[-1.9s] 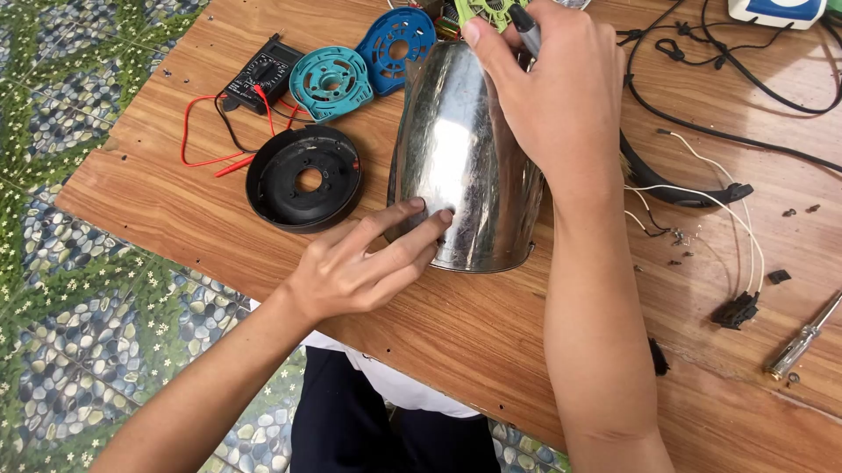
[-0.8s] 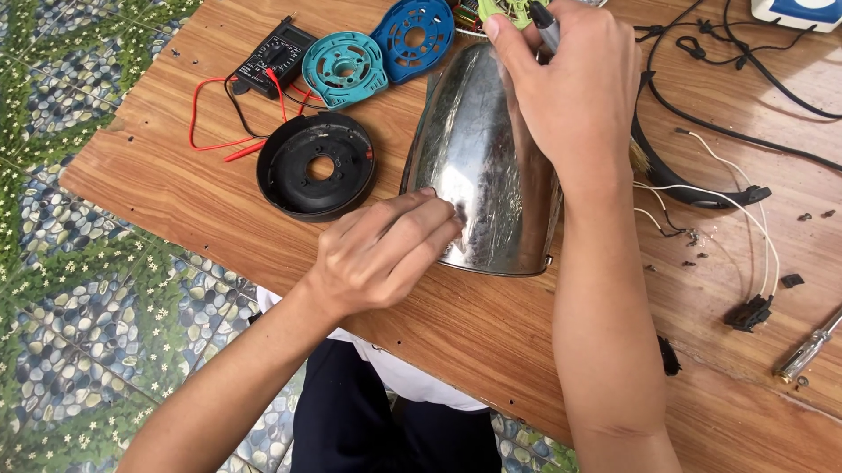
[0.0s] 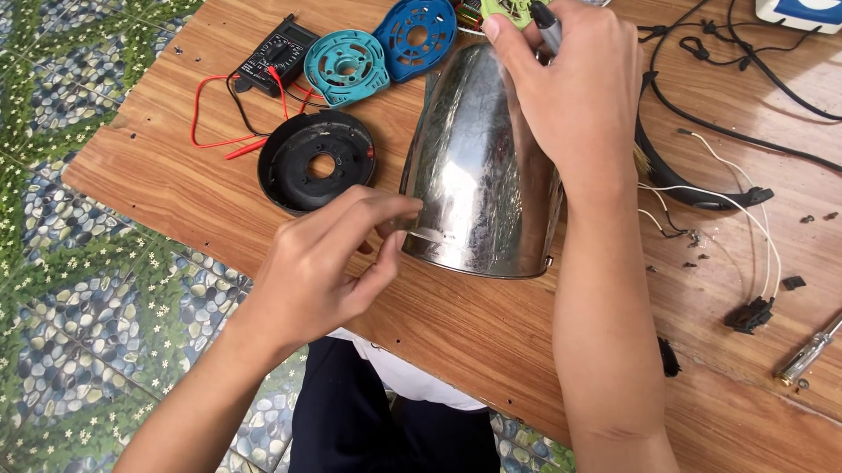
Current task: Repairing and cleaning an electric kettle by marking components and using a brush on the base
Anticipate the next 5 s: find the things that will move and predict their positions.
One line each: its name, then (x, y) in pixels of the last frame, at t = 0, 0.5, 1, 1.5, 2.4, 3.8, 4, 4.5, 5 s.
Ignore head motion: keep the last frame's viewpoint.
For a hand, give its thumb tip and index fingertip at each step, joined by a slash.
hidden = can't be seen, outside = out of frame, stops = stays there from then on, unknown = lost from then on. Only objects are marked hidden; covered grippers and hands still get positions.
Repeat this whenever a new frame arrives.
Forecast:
left hand: (401, 234)/(416, 211) (422, 245)/(429, 195) (426, 274)/(420, 222) (424, 271)/(407, 213) (428, 275)/(472, 294) (404, 220)/(402, 220) (406, 234)/(408, 225) (424, 242)/(431, 208) (418, 238)/(411, 229)
right hand: (496, 18)/(522, 34) (493, 21)/(526, 49) (490, 20)/(526, 55) (487, 23)/(524, 56) (489, 21)/(524, 55) (483, 20)/(520, 64) (488, 20)/(520, 63) (490, 21)/(524, 62) (489, 23)/(529, 65)

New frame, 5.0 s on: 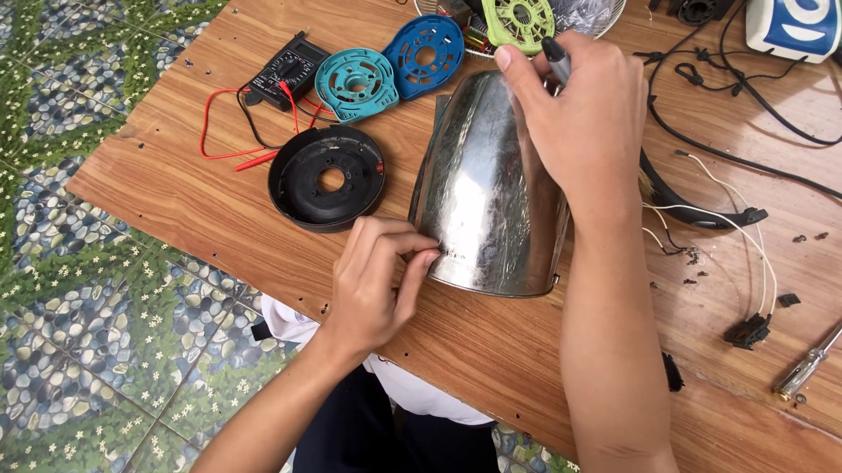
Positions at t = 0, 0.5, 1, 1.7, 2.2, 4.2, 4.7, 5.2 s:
grey marker with black cap: (556, 59) (564, 60) (582, 62) (562, 65) (553, 68) hidden (543, 69) (540, 67)
left hand: (433, 251)/(426, 242) (355, 303)/(358, 307) (373, 403)/(397, 394) (456, 464)/(465, 452) (459, 469)/outside outside outside outside
right hand: (503, 48)/(539, 88) (511, 47)/(551, 90) (523, 48)/(558, 85) (498, 51)/(531, 86) (498, 57)/(521, 75) unknown

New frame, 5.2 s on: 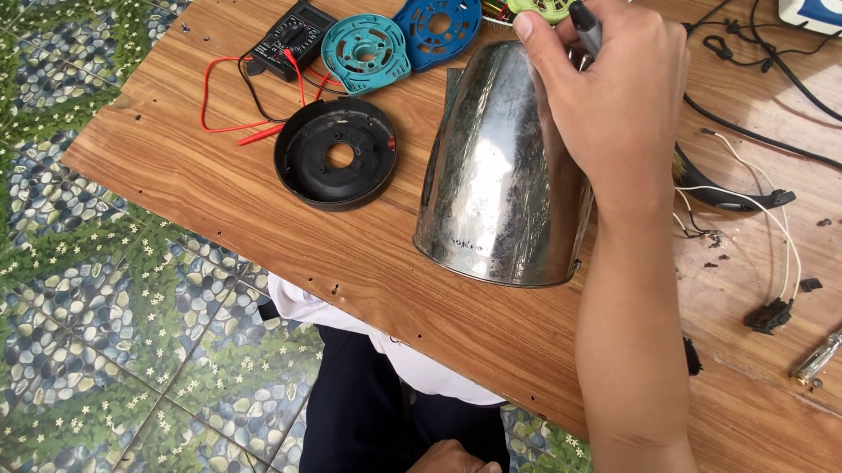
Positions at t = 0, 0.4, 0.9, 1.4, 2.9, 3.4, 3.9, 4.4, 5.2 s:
grey marker with black cap: (587, 29) (592, 32) (604, 36) (595, 34) (571, 43) (571, 44) (582, 39) (575, 37) (574, 33)
left hand: (498, 466)/outside (464, 452)/(467, 455) (283, 439)/(262, 380) (318, 307)/(329, 284) (440, 290)/(437, 276) (440, 292)/(446, 275) (437, 283)/(461, 273) (446, 284)/(459, 276) (455, 292)/(452, 297)
right hand: (526, 15)/(551, 30) (523, 15)/(547, 39) (544, 9)/(585, 46) (526, 16)/(558, 56) (494, 23)/(540, 66) (494, 26)/(538, 67) (506, 23)/(546, 61) (499, 24)/(538, 60) (498, 21)/(538, 52)

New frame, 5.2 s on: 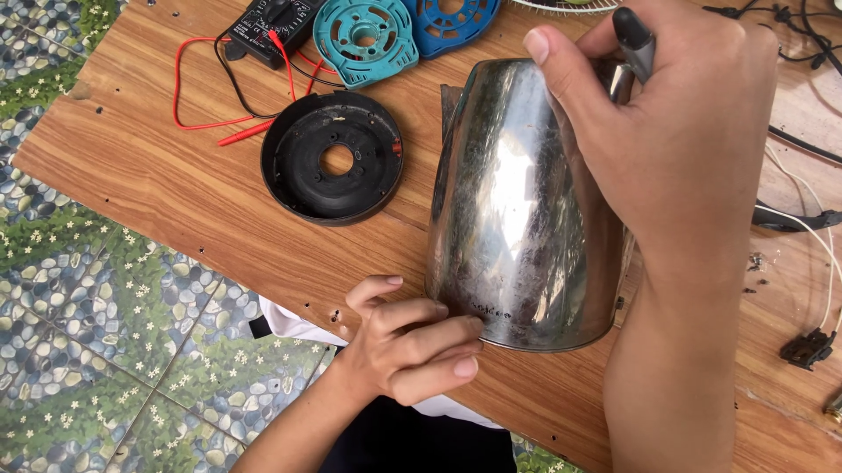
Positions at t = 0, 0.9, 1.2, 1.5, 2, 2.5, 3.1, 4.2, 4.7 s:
stainless steel kettle body: (526, 206) (530, 213) (541, 212) (538, 217) (538, 209) (517, 225) (519, 228) (527, 220) (530, 218)
grey marker with black cap: (635, 43) (608, 35) (617, 33) (605, 35) (613, 34) (599, 61) (587, 63) (634, 58) (646, 52)
left hand: (471, 345)/(472, 362) (497, 357)/(512, 375) (496, 346)/(489, 390) (501, 352)/(503, 391) (488, 342)/(461, 318) (439, 337)/(434, 318) (434, 331)/(432, 336) (415, 314)/(412, 324) (395, 317)/(400, 311)
right hand: (535, 21)/(585, 64) (509, 31)/(563, 81) (520, 29)/(575, 80) (508, 33)/(569, 83) (525, 25)/(580, 79) (517, 45)/(586, 85) (515, 47)/(577, 90) (543, 41)/(608, 92) (557, 32)/(603, 72)

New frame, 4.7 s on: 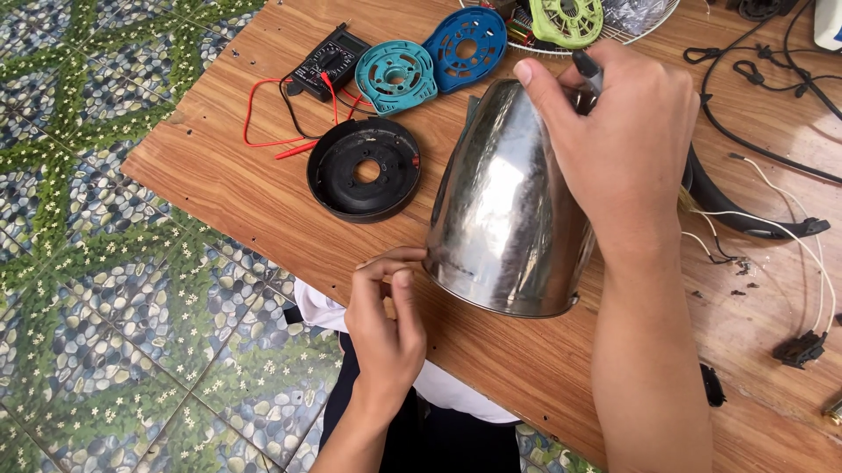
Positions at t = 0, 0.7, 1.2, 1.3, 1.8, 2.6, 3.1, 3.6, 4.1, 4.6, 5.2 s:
stainless steel kettle body: (510, 201) (505, 207) (511, 203) (514, 204) (516, 202) (522, 207) (523, 210) (535, 211) (559, 204) (520, 175) (542, 200)
grey marker with black cap: (588, 71) (570, 78) (586, 75) (589, 76) (600, 77) (618, 76) (617, 81) (638, 83) (690, 78) (685, 86) (687, 102)
clear tape strip: hidden hidden (433, 275) (434, 275) (428, 268) (434, 279) (434, 287) (458, 301) (455, 288) (430, 283) (464, 309)
left hand: (398, 274)/(404, 272) (431, 283)/(430, 278) (414, 275)/(421, 276) (415, 275)/(419, 276) (401, 268)/(406, 267) (369, 279)/(401, 261) (435, 290)/(429, 288) (449, 304)/(442, 317) (433, 291)/(428, 312) (411, 300)/(416, 302) (443, 323)/(435, 325)
right hand: (522, 59)/(561, 87) (508, 69)/(557, 97) (517, 64)/(562, 95) (518, 65)/(563, 97) (528, 61)/(570, 99) (541, 67)/(575, 114) (539, 69)/(575, 117) (527, 85)/(581, 111) (587, 77)/(631, 102) (602, 81)/(638, 122) (624, 67)/(651, 135)

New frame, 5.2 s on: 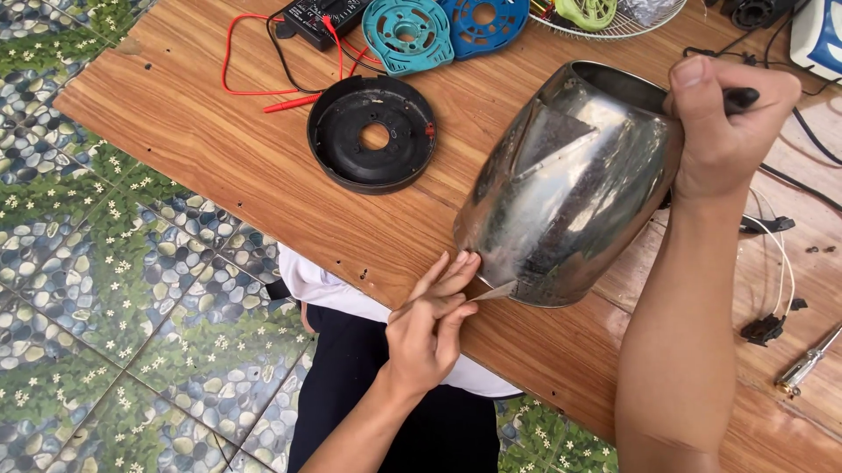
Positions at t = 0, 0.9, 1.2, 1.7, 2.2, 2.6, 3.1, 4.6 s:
stainless steel kettle body: (571, 184) (606, 176) (588, 175) (610, 199) (599, 182) (589, 178) (585, 180) (581, 180)
grey marker with black cap: (739, 100) (829, 103) (798, 113) (820, 106) (778, 112) (756, 109) (743, 109) (735, 106)
clear tape strip: (495, 292) (504, 290) (502, 288) (442, 281) (417, 288) (413, 298) (423, 308) (427, 354)
left hand: (473, 305)/(462, 307) (516, 317)/(491, 268) (492, 298)/(478, 312) (427, 288)/(420, 303) (412, 294)/(398, 265) (399, 285)/(387, 284) (387, 303)/(408, 299) (432, 381)/(426, 390)
right hand: (688, 55)/(690, 128) (786, 44)/(745, 138) (737, 62)/(723, 145) (777, 84)/(755, 125) (727, 69)/(707, 147) (700, 65)/(694, 146) (677, 67)/(687, 136) (677, 63)/(686, 129)

